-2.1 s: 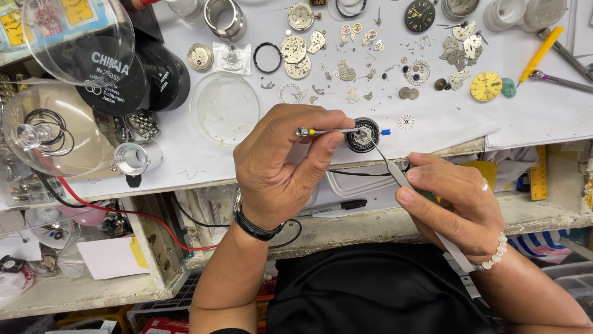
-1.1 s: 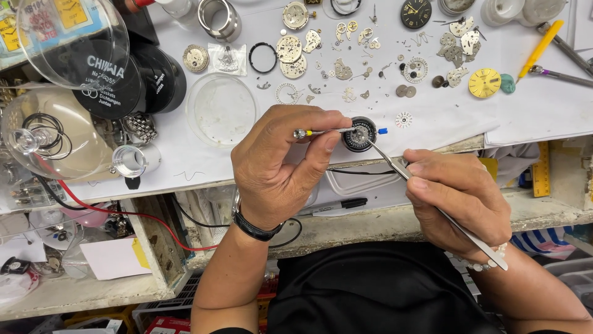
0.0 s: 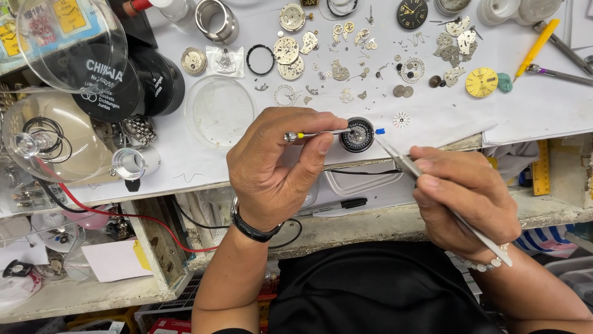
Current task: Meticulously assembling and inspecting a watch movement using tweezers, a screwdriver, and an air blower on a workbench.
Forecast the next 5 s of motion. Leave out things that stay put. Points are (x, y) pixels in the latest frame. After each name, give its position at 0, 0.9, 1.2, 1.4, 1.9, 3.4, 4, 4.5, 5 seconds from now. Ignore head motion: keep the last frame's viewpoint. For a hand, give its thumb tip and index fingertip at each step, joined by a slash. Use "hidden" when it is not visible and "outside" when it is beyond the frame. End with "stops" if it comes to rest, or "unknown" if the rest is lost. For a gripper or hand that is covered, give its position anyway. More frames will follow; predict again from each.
steel tweezers: (443, 201) (437, 174) (434, 172) (437, 173) (445, 175) (415, 112) (408, 107) (411, 108) (406, 111)
yellow-banded screwdriver: (318, 134) (317, 130) (319, 130) (316, 131) (310, 131) (293, 134) (292, 137) stops
gold watch dial: (481, 82) (481, 82) (481, 82) (481, 82) (481, 82) (361, 137) stops
left hand: (326, 137)/(329, 121) (324, 131)/(320, 121) (324, 131)/(320, 121) (323, 134)/(319, 120) (317, 134)/(315, 120) (339, 178)/(302, 143) (335, 162)/(300, 144) (332, 161)/(300, 143) (338, 164)/(303, 144)
right hand: (423, 186)/(425, 181) (414, 153)/(421, 151) (413, 155)/(419, 150) (416, 158)/(421, 152) (424, 162)/(436, 155) (353, 154)/(376, 119) (352, 155)/(370, 117) (352, 155)/(371, 116) (352, 154)/(366, 116)

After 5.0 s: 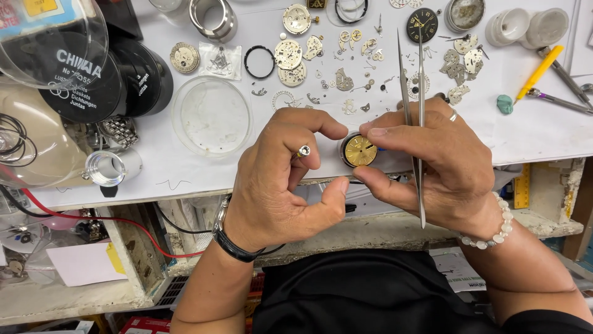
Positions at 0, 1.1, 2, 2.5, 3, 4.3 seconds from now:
steel tweezers: (415, 130) (434, 136) (437, 133) (470, 204) (432, 214) (427, 211)
yellow-banded screwdriver: (301, 153) (315, 154) (317, 159) (316, 154) stops
gold watch dial: (360, 151) (363, 148) (362, 147) (362, 151) (373, 155) (371, 154)
left hand: (343, 182)/(310, 161) (370, 166)/(324, 156) (367, 164)/(325, 154) (370, 172)/(324, 159) (375, 170)/(328, 162) (375, 169)/(329, 162)
right hand: (355, 169)/(374, 133) (387, 154)/(394, 141) (390, 150)/(397, 139) (454, 209)/(470, 178) (415, 198)/(420, 198) (410, 201)/(414, 198)

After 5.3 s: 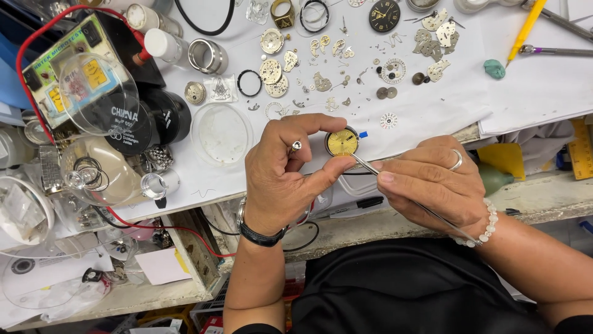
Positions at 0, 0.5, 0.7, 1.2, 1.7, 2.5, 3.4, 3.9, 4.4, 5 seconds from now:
steel tweezers: (415, 199) (417, 200) (418, 201) (415, 200) (414, 200) (414, 201) outside (476, 192) (444, 180) (415, 169)
yellow-banded screwdriver: (293, 148) (290, 149) (291, 149) (289, 146) (293, 148) (288, 148) (521, 68) (263, 143) (252, 164) (268, 145)
gold watch dial: (343, 143) (342, 142) (342, 142) (342, 142) (344, 143) (342, 144) (465, 96) (458, 92) stops
left hand: (352, 156)/(303, 154) (351, 156)/(301, 157) (351, 155)/(301, 157) (347, 157)/(298, 157) (346, 157)/(300, 158) (346, 160)/(298, 159) (462, 109)/(494, 85) (323, 175)/(278, 161) (238, 171)/(285, 133) (282, 147)/(275, 135)
right hand: (386, 185)/(382, 174) (384, 183)/(380, 174) (385, 184)/(381, 176) (386, 184)/(382, 177) (384, 182)/(380, 176) (384, 186)/(380, 178) outside (450, 181)/(466, 163) (420, 166)/(427, 153) (398, 152)/(400, 149)

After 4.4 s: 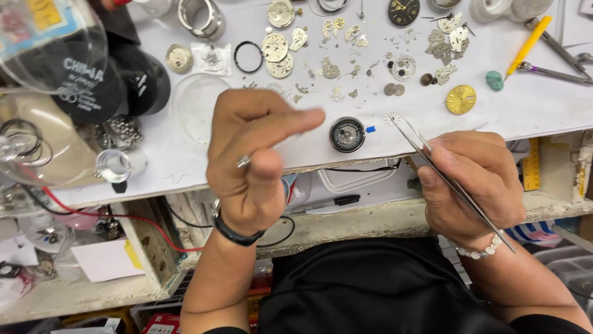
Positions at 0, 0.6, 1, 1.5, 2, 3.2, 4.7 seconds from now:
steel tweezers: (452, 184) (422, 170) (422, 169) (447, 176) (425, 184) (430, 167) (416, 181)
yellow-banded screwdriver: (271, 148) (277, 129) (290, 128) (308, 134) (307, 134) (305, 133) (299, 134)
left hand: (261, 155)/(306, 117) (293, 133)/(285, 118) (303, 130)/(295, 118) (323, 136)/(319, 122) (320, 135)/(321, 124) (318, 136)/(318, 123) (312, 135)/(313, 122)
right hand: (428, 168)/(438, 155) (405, 152)/(409, 148) (402, 150)/(406, 145) (429, 173)/(431, 164) (406, 175)/(411, 167) (413, 156)/(424, 146) (397, 170)/(401, 168)

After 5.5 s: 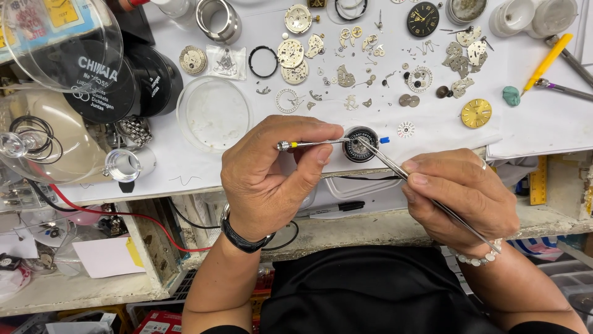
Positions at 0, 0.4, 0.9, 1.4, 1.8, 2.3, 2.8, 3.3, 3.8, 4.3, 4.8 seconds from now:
steel tweezers: (429, 195) (430, 194) (432, 195) (444, 177) (445, 175) (435, 169) (435, 168) (434, 167) (447, 189) (430, 205) (424, 205)
right hand: (407, 181)/(415, 178) (409, 183)/(416, 179) (413, 183)/(422, 179) (426, 156)/(432, 155) (426, 155)/(432, 154) (418, 148)/(425, 148) (419, 149)/(425, 148) (419, 147)/(425, 147) (428, 172)/(435, 169) (417, 196)/(419, 195) (413, 194)/(413, 195)

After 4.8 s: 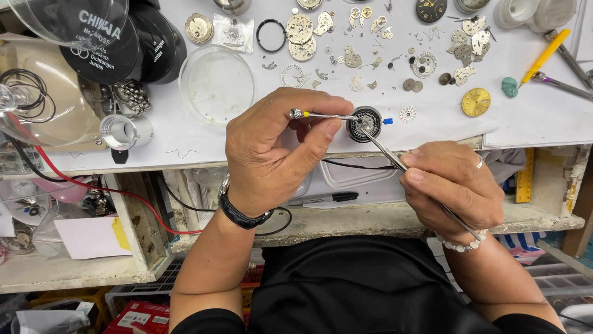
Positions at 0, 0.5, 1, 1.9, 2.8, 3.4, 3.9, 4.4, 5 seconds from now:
steel tweezers: (422, 186) (421, 185) (423, 185) (462, 246) (363, 244) (256, 138) (265, 121) (266, 126) (268, 127)
yellow-banded screwdriver: (323, 116) (323, 116) (322, 115) (412, 266) outside (549, 133) stops
purple-banded screwdriver: (565, 86) (565, 86) (565, 86) (565, 86) (565, 86) (565, 80) (541, 123) (422, 121) (412, 122)
left hand: (336, 119)/(340, 108) (335, 119)/(339, 105) (334, 119)/(338, 106) (405, 248)/(399, 255) (339, 213)/(353, 217) (330, 142)/(316, 129) (334, 129)/(327, 115) stops
right hand: (411, 174)/(411, 176) (408, 175)/(412, 175) (408, 176)/(412, 176) (419, 274)/(423, 238) (584, 310)/(578, 310) (562, 79)/(577, 61) (530, 123)/(582, 113) (415, 122)/(487, 99) (399, 122)/(454, 100)

